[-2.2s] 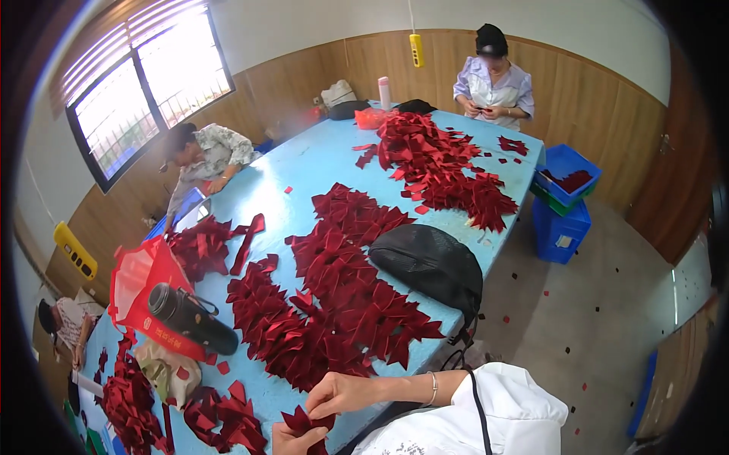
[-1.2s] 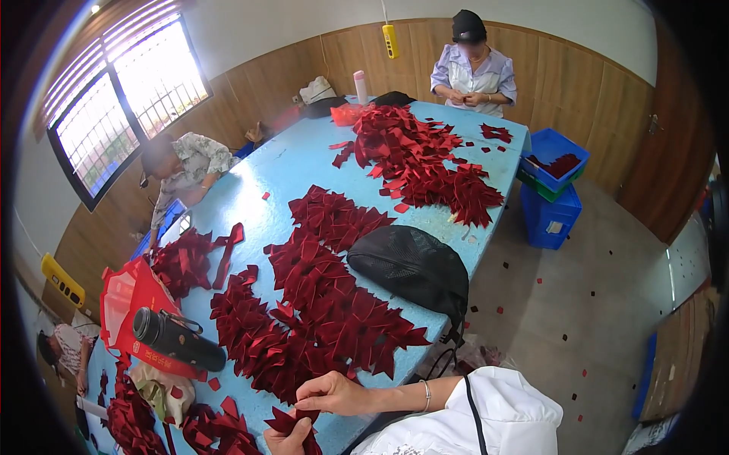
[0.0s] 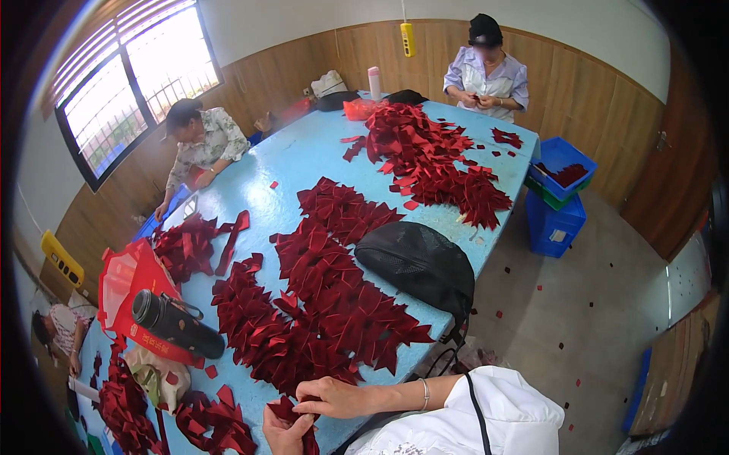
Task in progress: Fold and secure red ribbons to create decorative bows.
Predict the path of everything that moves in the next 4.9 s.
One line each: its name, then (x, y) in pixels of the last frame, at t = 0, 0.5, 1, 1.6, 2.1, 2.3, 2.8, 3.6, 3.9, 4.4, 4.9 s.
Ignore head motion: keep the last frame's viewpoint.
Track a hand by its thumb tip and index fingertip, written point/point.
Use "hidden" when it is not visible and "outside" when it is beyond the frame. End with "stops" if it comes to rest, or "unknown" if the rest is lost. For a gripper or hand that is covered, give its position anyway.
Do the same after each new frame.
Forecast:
red velvet ribbon bow: (293, 416) (289, 422) (289, 423) (293, 421) (291, 425) (287, 435) (297, 432) (311, 437) (316, 436) (293, 429) (294, 434)
left hand: (306, 413)/(290, 398) (298, 418)/(288, 408) (294, 417)/(290, 415) (299, 417)/(294, 412) (304, 424)/(285, 413) (298, 433)/(280, 422) (293, 430)/(286, 419) (314, 441)/(310, 432) (316, 440)/(313, 435) (289, 429)/(291, 428) (289, 439)/(294, 439)
right hand: (298, 406)/(305, 402) (289, 407)/(296, 406) (294, 411)/(306, 411) (295, 408)/(302, 412) (293, 412)/(307, 414) (289, 422)/(303, 422) (297, 414)/(312, 419) (301, 431)/(302, 424) (307, 426)/(312, 420) (300, 417)/(303, 416) (300, 420)/(297, 410)

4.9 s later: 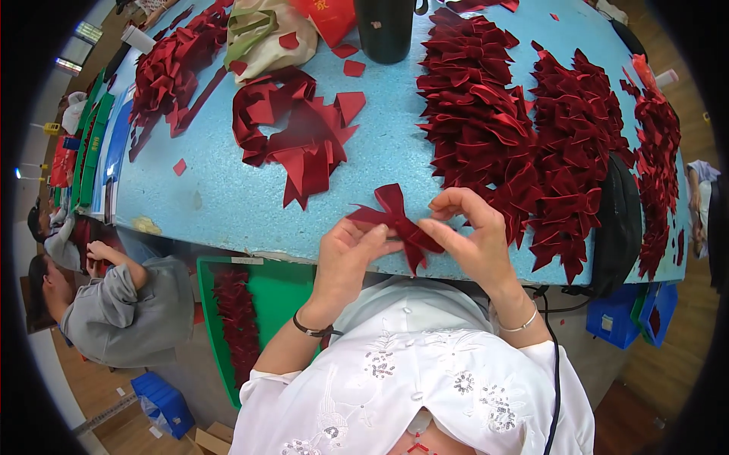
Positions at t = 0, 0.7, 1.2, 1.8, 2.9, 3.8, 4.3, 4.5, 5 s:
red velvet ribbon bow: (398, 223) (415, 233) (412, 224) (414, 224) (414, 243) stops
left hand: (381, 223)/(382, 224) (407, 226)/(418, 215) (396, 225)/(399, 208) (404, 237)/(408, 221) (420, 258)/(420, 237) (409, 242)/(411, 224) (414, 248)/(414, 239) stops
right hand: (430, 219)/(439, 205) (424, 263)/(430, 255) (446, 240)/(453, 234) (437, 249)/(448, 231) (424, 249)/(428, 241) (435, 225)/(430, 224) (428, 229)/(428, 222) (431, 224)/(430, 215) (463, 207)/(464, 200)

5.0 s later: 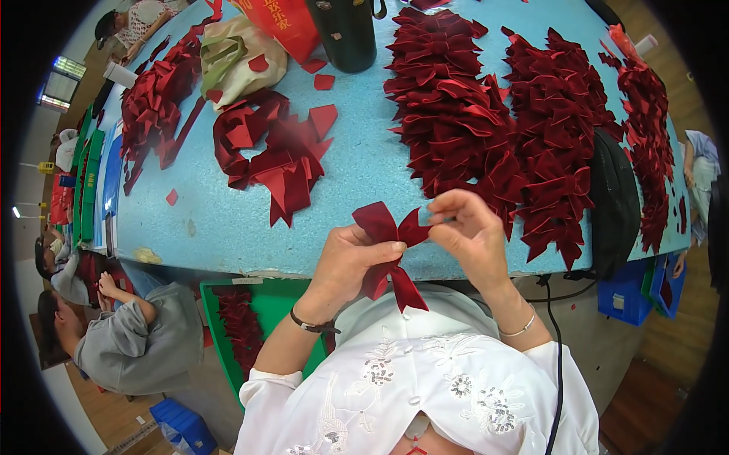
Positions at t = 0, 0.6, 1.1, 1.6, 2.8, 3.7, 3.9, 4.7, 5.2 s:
red velvet ribbon bow: (394, 246) (399, 246) (394, 249) (386, 256) (405, 251) (410, 251) (411, 250) (414, 237) (422, 231)
left hand: (398, 248)/(398, 239) (412, 251)/(413, 237) (408, 251)/(410, 242) (394, 259)/(392, 247) (416, 252)/(416, 236) (422, 259)/(415, 231) (424, 254)/(414, 228) (414, 243)/(409, 218) (418, 240)/(417, 207)
right hand: (443, 205)/(444, 198) (413, 233)/(414, 227) (416, 227)/(417, 223) (462, 194)/(460, 185) (423, 227)/(424, 205) (426, 231)/(415, 196) (428, 232)/(414, 203) (440, 215)/(429, 193) (454, 213)/(447, 187)

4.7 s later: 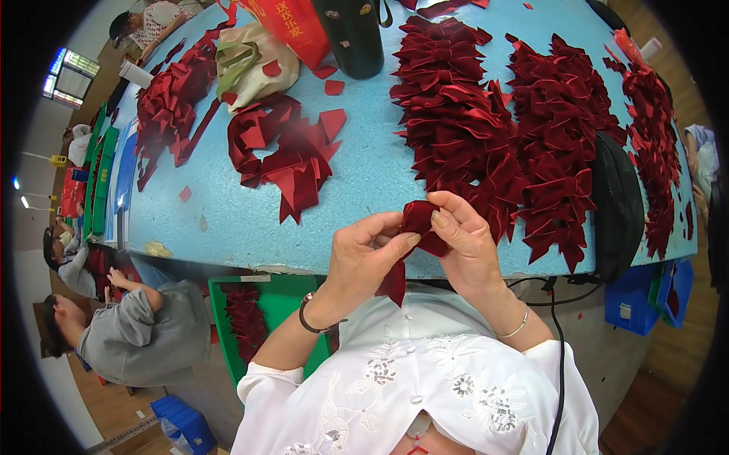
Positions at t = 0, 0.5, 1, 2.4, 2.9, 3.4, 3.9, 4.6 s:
red velvet ribbon bow: (415, 237) (423, 232) (418, 231) (425, 243) (409, 231) (407, 220) stops
left hand: (415, 243)/(411, 219) (419, 240)/(418, 208) (416, 239)/(419, 220) (396, 231)/(404, 226) (395, 220)/(387, 204) (411, 241)/(409, 215) (409, 247)/(406, 219) (368, 212)/(360, 197)
right hand: (439, 215)/(430, 195) (454, 214)/(448, 189) (446, 215)/(440, 187) (433, 203)/(435, 186) (432, 194)/(430, 182) (419, 210)/(409, 202) (412, 214)/(396, 200) (418, 225)/(413, 212)

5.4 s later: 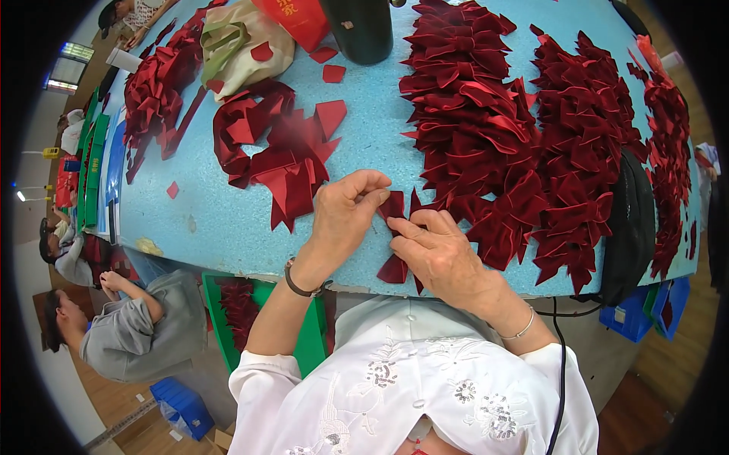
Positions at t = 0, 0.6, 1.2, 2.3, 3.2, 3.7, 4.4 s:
left hand: (383, 192)/(384, 182) (378, 232)/(395, 215) (375, 231)/(390, 200) (372, 218)/(371, 208) (375, 217)/(369, 214) (377, 212)/(373, 213) (373, 214)/(367, 200)

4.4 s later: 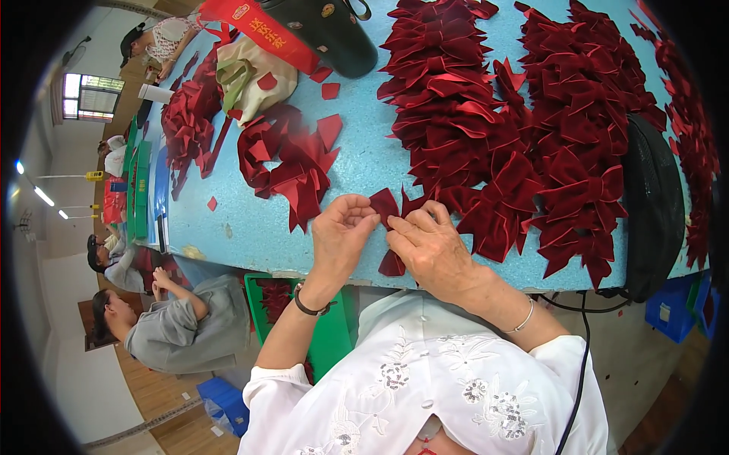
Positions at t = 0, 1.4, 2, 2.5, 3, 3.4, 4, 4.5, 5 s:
left hand: (375, 213)/(369, 200) (385, 210)/(374, 212) (383, 206)/(362, 198) (362, 212)/(351, 205) (377, 219)/(368, 205) (378, 212)/(362, 196) (352, 210)/(339, 202) (375, 238)/(390, 206) (353, 209)/(349, 186)

